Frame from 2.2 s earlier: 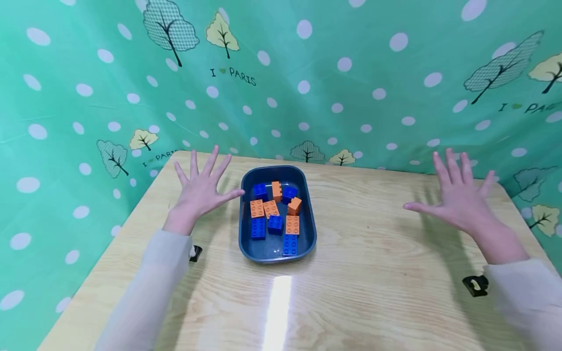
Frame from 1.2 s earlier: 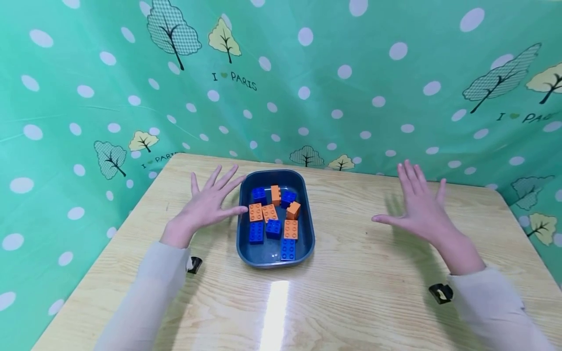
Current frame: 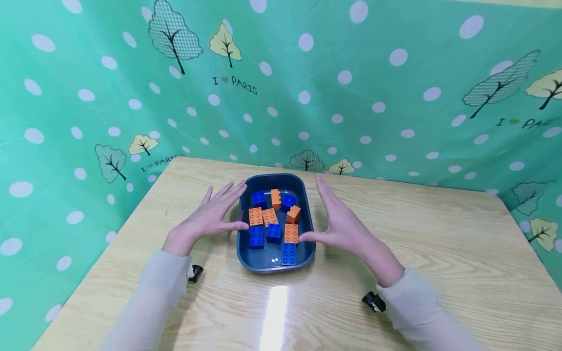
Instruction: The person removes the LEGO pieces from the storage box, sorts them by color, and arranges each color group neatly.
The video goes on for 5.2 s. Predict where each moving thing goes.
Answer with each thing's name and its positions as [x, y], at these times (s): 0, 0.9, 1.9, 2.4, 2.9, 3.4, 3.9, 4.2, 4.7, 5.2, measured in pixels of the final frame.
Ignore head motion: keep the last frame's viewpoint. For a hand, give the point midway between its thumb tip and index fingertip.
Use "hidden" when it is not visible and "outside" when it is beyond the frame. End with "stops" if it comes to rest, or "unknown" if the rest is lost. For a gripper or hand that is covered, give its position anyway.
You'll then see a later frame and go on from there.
small blue LEGO brick: [274, 233] [276, 232] [309, 200] [364, 185] [371, 199] [368, 209] stops
right hand: [305, 207] [271, 228] [308, 200] [366, 183] [373, 198] [370, 207] [369, 209] [368, 209] [367, 202] [360, 198]

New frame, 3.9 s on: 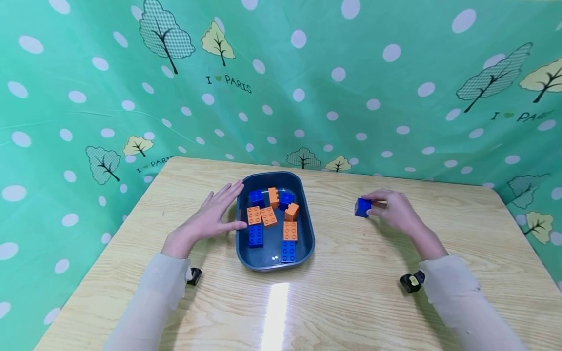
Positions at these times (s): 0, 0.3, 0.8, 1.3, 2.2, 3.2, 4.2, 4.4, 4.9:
right hand: [365, 206] [365, 206] [364, 199] [357, 195] [314, 204] [263, 228] [254, 234] [253, 234] [257, 227]

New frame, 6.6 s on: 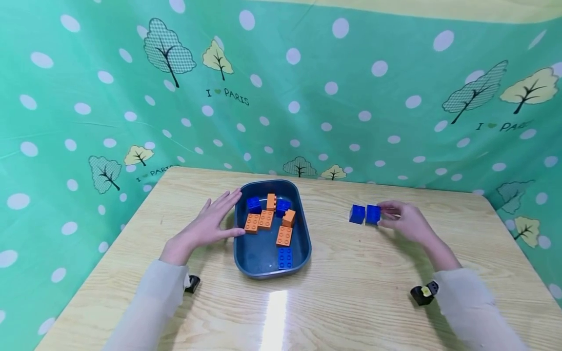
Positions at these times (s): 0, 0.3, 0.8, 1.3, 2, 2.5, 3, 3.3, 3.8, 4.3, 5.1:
rectangular blue LEGO brick: [284, 257] [284, 257] [284, 257] [284, 257] [284, 257] [284, 257] [284, 257] [284, 257] [278, 258] [264, 256] [253, 259]
right hand: [376, 215] [371, 217] [369, 215] [370, 207] [339, 207] [304, 224] [279, 244] [276, 253] [273, 256] [263, 260] [253, 260]

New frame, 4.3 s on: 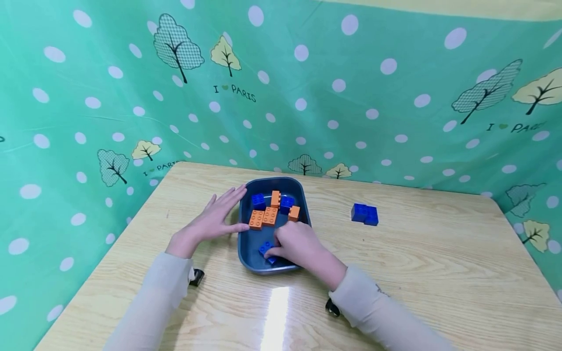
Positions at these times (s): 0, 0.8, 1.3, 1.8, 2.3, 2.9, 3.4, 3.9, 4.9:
rectangular blue LEGO brick: [268, 253] [257, 255] [258, 255] [262, 238] [295, 208] [347, 192] [376, 196] [383, 205] [385, 217]
right hand: [267, 257] [257, 257] [256, 254] [262, 237] [296, 207] [352, 193] [380, 196] [388, 205] [390, 217]

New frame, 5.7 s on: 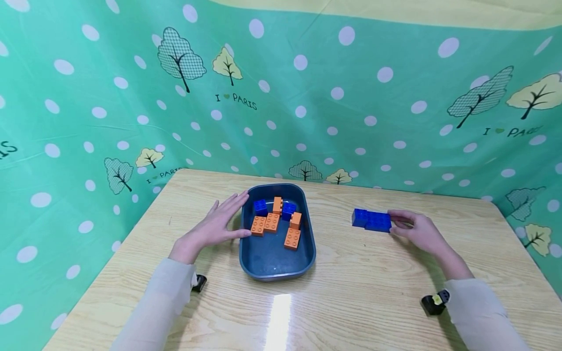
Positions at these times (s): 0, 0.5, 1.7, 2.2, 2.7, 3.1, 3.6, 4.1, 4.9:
small blue LEGO brick: [261, 208] [261, 208] [261, 208] [261, 208] [261, 208] [257, 216] [257, 222] [270, 200] [373, 191]
right hand: [388, 221] [388, 208] [319, 195] [277, 199] [255, 207] [253, 216] [254, 220] [272, 196] [380, 186]

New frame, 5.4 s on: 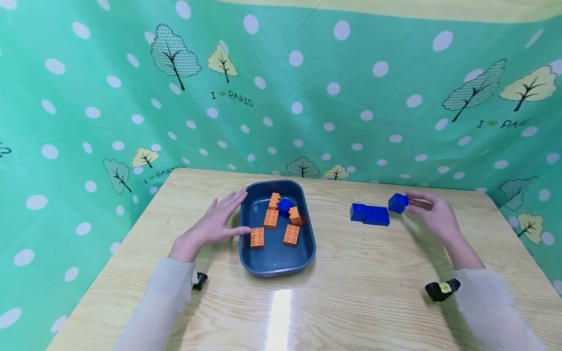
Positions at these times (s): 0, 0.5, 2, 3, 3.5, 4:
small blue LEGO brick: [398, 203] [397, 213] stops
right hand: [404, 200] [403, 209] [405, 200] [389, 197] [372, 196] [345, 198]

